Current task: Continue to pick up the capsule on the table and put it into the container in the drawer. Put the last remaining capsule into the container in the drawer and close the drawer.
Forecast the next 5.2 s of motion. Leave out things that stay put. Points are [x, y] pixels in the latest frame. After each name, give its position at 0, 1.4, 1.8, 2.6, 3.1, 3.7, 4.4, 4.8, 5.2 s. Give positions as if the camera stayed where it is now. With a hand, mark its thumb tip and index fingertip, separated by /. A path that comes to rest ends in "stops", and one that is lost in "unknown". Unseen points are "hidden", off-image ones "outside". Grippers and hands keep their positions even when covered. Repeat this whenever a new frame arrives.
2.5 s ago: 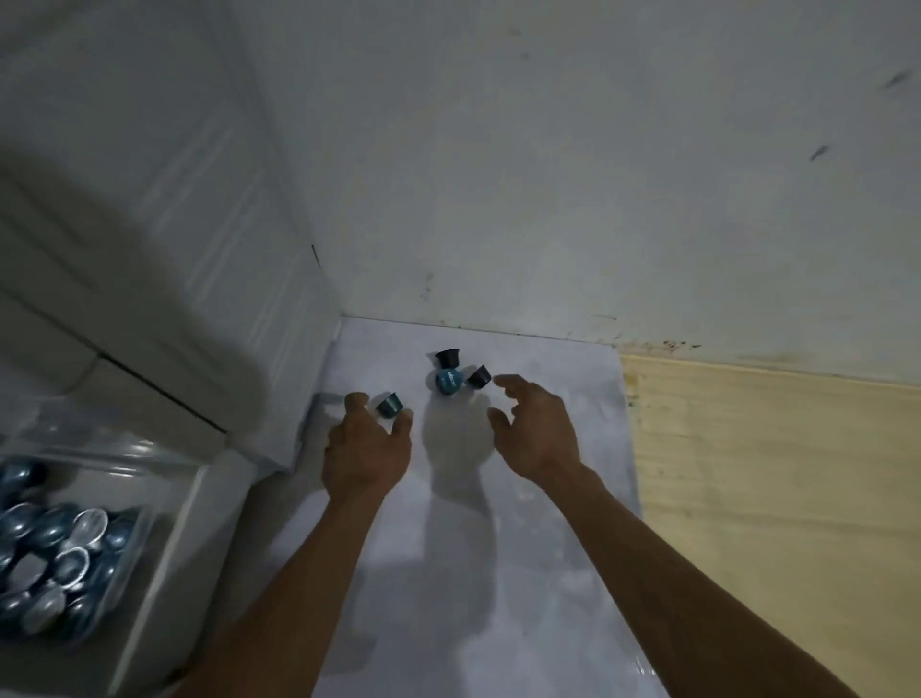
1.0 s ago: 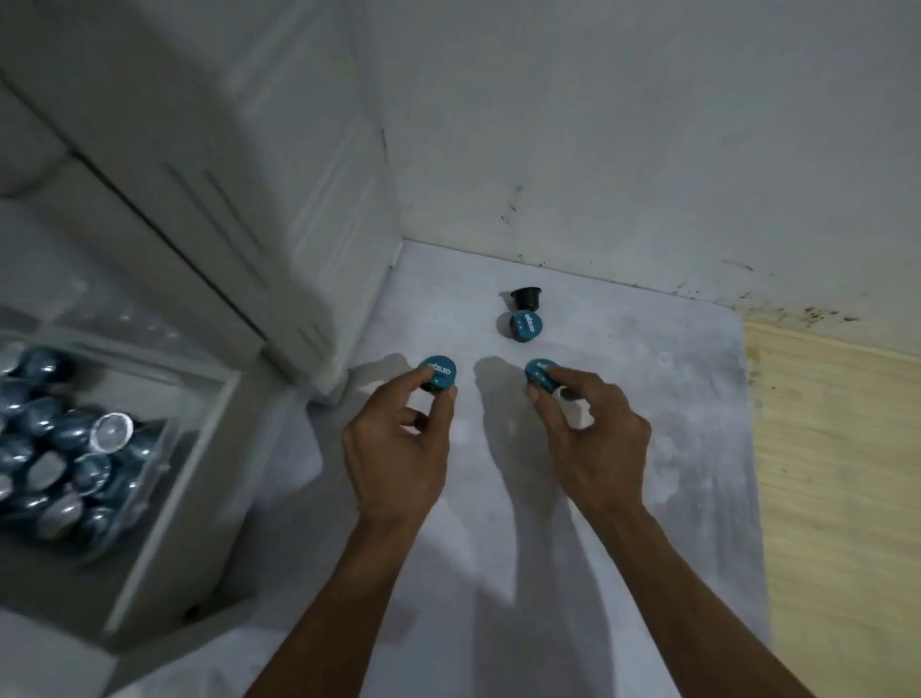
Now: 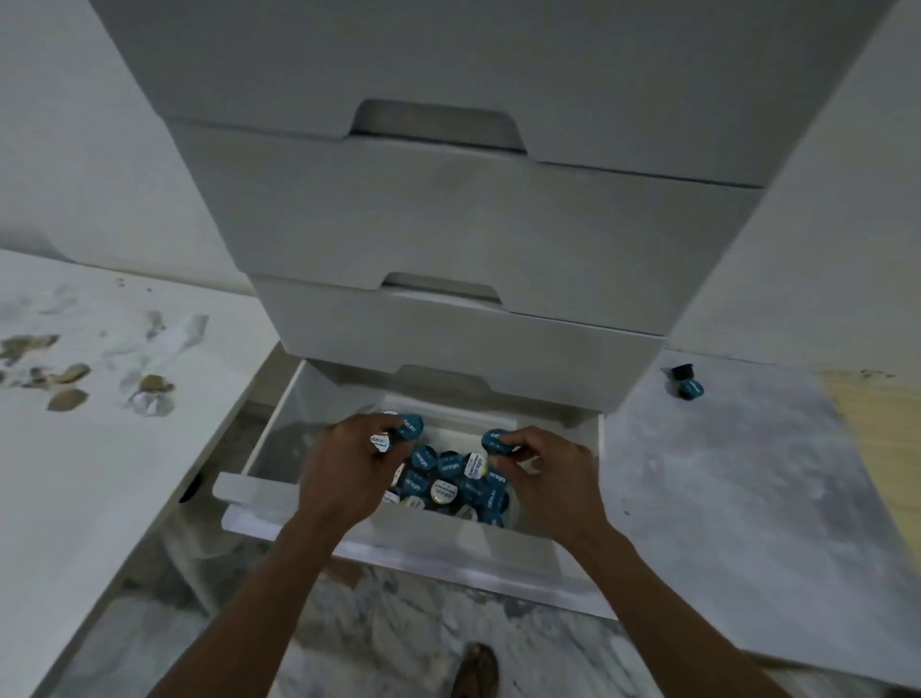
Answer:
teal coffee capsule: [409, 426] [441, 432] [435, 431] [434, 435] [434, 435] [434, 435] hidden hidden hidden
teal coffee capsule: [498, 442] [459, 433] [464, 435] [459, 438] [459, 438] [459, 438] hidden hidden hidden
left hand: [406, 445]/[400, 426] [437, 435]/[441, 429] [433, 426]/[430, 433] [407, 403]/[400, 398] [481, 452]/[469, 443] [798, 442]/[765, 413] [709, 406]/[684, 377] [695, 397]/[683, 384] [697, 393]/[680, 380]
right hand: [494, 463]/[498, 444] [459, 439]/[461, 430] [469, 441]/[469, 429] [467, 431]/[479, 408] [538, 473]/[549, 443] [866, 450]/[866, 428] [713, 371]/[712, 359] [676, 364]/[677, 360] [698, 383]/[699, 369]

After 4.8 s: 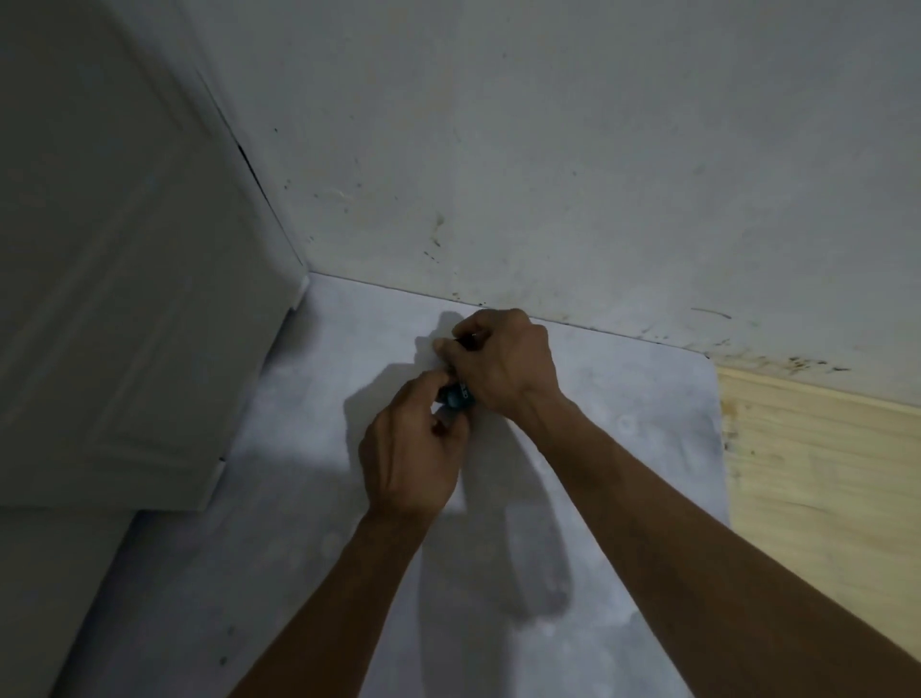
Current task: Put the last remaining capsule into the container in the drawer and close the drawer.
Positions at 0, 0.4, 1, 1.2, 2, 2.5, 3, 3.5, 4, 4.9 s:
teal coffee capsule: [455, 396] [450, 385] [411, 408] [355, 436] hidden outside outside outside outside outside
teal coffee capsule: [469, 341] [478, 351] [472, 378] [447, 401] hidden outside outside outside outside outside
left hand: [461, 404]/[449, 378] [461, 400]/[439, 372] [426, 428]/[406, 393] [369, 467]/[346, 423] unknown
right hand: [439, 338]/[458, 328] [473, 378]/[485, 349] [467, 398]/[481, 376] [444, 428]/[459, 394] unknown

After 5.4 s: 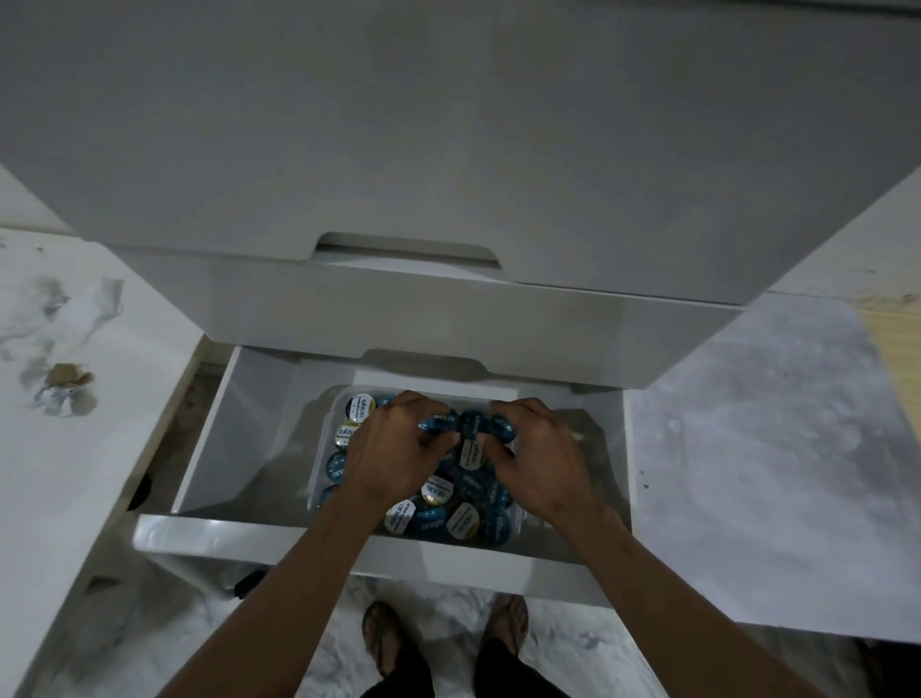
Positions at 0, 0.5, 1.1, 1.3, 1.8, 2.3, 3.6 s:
white plastic drawer: [391, 558] [391, 558] [391, 558] [407, 548] [427, 444] [431, 408] [430, 385]
left hand: [455, 434]/[451, 413] [345, 511]/[337, 471] [348, 593]/[297, 517] [360, 560]/[304, 497] [385, 432]/[332, 374] [393, 389]/[341, 339] [393, 353]/[332, 313]
right hand: [488, 433]/[492, 402] [433, 553]/[461, 505] [463, 611]/[516, 557] [472, 573]/[524, 524] [484, 436]/[535, 387] [488, 388]/[538, 349] [483, 365]/[537, 340]

